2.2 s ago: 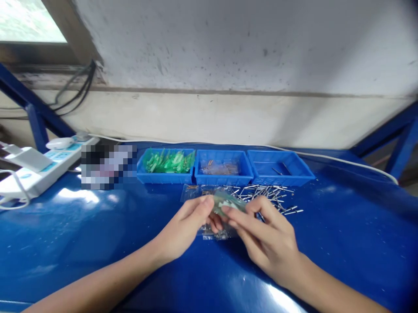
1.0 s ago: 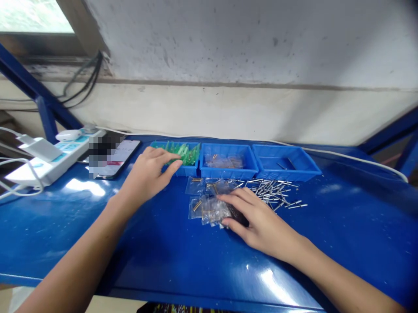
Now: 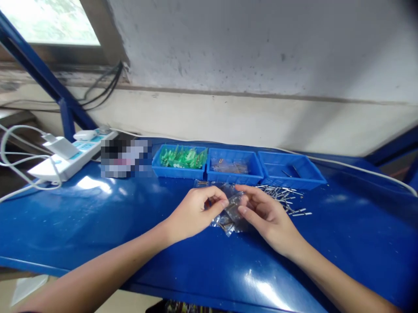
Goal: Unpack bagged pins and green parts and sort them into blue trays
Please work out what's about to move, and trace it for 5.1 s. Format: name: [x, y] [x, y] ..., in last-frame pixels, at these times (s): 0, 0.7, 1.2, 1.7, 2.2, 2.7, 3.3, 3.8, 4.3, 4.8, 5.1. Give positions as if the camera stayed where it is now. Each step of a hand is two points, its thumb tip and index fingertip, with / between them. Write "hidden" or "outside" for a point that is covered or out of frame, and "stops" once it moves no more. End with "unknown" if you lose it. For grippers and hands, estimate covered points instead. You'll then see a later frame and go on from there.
clear bag of pins: [233, 208] [231, 206] [228, 206] [229, 198] [233, 201] [223, 140] hidden hidden hidden hidden hidden
clear bag of pins: hidden hidden hidden hidden hidden [234, 191] [235, 195] [230, 196] [245, 189] [244, 194] [245, 196]
left hand: [226, 202]/[228, 208] [224, 208]/[228, 210] [229, 204]/[229, 203] [220, 201]/[222, 200] [222, 210]/[231, 205] [216, 152]/[223, 139] [226, 198]/[231, 198] [217, 196]/[219, 193] [228, 173]/[231, 163] [239, 168]/[240, 165] [232, 190]/[241, 197]
right hand: [238, 208]/[234, 193] [238, 207]/[234, 206] [240, 213]/[227, 212] [235, 213]/[230, 205] [246, 212]/[237, 208] [245, 212]/[251, 219] [244, 201]/[247, 208] [242, 206]/[237, 205] [252, 192]/[251, 199] [254, 193]/[252, 199] [255, 196]/[253, 198]

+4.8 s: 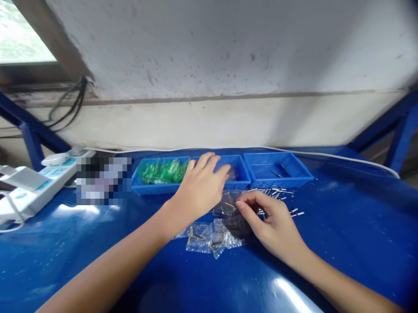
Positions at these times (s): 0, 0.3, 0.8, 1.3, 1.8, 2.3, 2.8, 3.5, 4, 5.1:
clear bag of pins: [231, 204] [231, 208] [225, 202] [230, 205] [222, 203] [247, 163] hidden hidden hidden hidden
clear bag of pins: hidden hidden hidden hidden hidden hidden [222, 204] [228, 202] [222, 212] [226, 213]
left hand: [223, 176]/[225, 172] [214, 206]/[226, 210] [214, 211]/[220, 211] [218, 215]/[227, 212] [211, 207]/[211, 209] [226, 236]/[225, 218] [215, 212]/[210, 215] [221, 219]/[223, 213] [223, 218]/[224, 222] [219, 223]/[231, 225]
right hand: [240, 203]/[239, 209] [242, 206]/[239, 209] [235, 214]/[229, 209] [235, 208]/[226, 204] [234, 216]/[235, 223] [252, 180]/[254, 174] [234, 203]/[251, 217] [235, 202]/[234, 203] [226, 216]/[225, 218] [235, 208]/[229, 224]

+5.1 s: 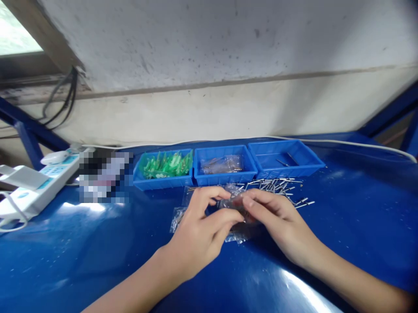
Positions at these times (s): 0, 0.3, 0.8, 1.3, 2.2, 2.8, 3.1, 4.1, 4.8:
clear bag of pins: [234, 204] [223, 201] [218, 164] hidden hidden hidden hidden hidden hidden
clear bag of pins: hidden hidden [230, 198] [227, 196] [233, 198] [235, 208] [236, 209] [238, 201] [230, 209]
left hand: [227, 215]/[239, 216] [219, 194]/[226, 213] [220, 170]/[218, 159] [215, 204]/[221, 193] [233, 207]/[234, 207] [233, 213]/[236, 213] [231, 213]/[236, 213] [224, 208]/[232, 207] [225, 198]/[226, 214]
right hand: [243, 198]/[238, 216] [241, 212]/[226, 204] [241, 210]/[251, 220] [238, 203]/[259, 213] [241, 196]/[245, 206] [242, 215]/[240, 221] [245, 217]/[239, 223] [242, 197]/[239, 214] [244, 212]/[229, 205]

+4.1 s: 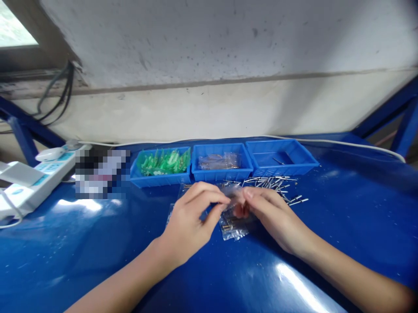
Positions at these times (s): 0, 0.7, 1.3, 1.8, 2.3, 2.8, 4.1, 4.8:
clear bag of pins: [234, 198] [227, 206] [212, 117] [229, 160] stops
clear bag of pins: hidden hidden [228, 193] [226, 190] [220, 195] [225, 196] [227, 200] [230, 204]
left hand: [220, 204]/[228, 203] [222, 195]/[222, 210] [209, 115]/[212, 117] [216, 195]/[222, 188] [213, 199]/[219, 187] [211, 189]/[214, 191] [221, 205]/[228, 203] [226, 206]/[228, 210]
right hand: [238, 193]/[235, 211] [240, 208]/[225, 201] [237, 212]/[225, 201] [230, 216]/[223, 205] [231, 217]/[226, 212] [234, 205]/[246, 212] [235, 204]/[229, 195] [234, 203]/[233, 210]

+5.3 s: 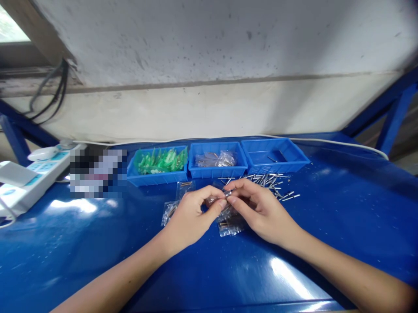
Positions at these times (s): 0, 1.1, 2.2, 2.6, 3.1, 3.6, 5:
clear bag of pins: [226, 197] [224, 199] [224, 202] [188, 129] hidden hidden hidden
clear bag of pins: hidden hidden hidden [217, 193] [221, 190] [225, 189] [231, 193]
left hand: [224, 201]/[226, 203] [226, 204]/[227, 197] [217, 188]/[223, 195] [184, 142]/[188, 131] [219, 196]/[218, 185] [222, 190]/[219, 190] [222, 194]/[227, 194]
right hand: [230, 198]/[225, 193] [232, 204]/[226, 198] [237, 199]/[227, 199] [243, 191]/[237, 177] [245, 185]/[238, 177] [237, 191]/[231, 180] [241, 198]/[230, 198]

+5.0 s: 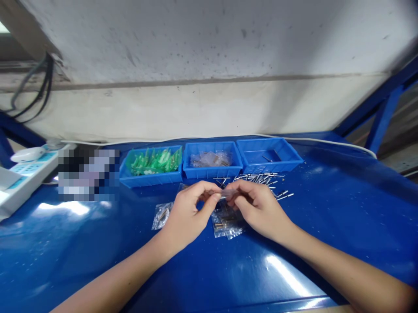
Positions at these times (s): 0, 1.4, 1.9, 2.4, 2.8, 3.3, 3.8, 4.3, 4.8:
silver metal pin: hidden hidden hidden hidden hidden [214, 192] [218, 193] [223, 187] hidden
left hand: [217, 195]/[221, 195] [214, 188]/[217, 192] [212, 197]/[222, 194] [217, 206]/[217, 203] [205, 198]/[206, 203] [203, 191]/[206, 198] [210, 192]/[211, 197] [209, 192]/[211, 199] [215, 188]/[214, 192]

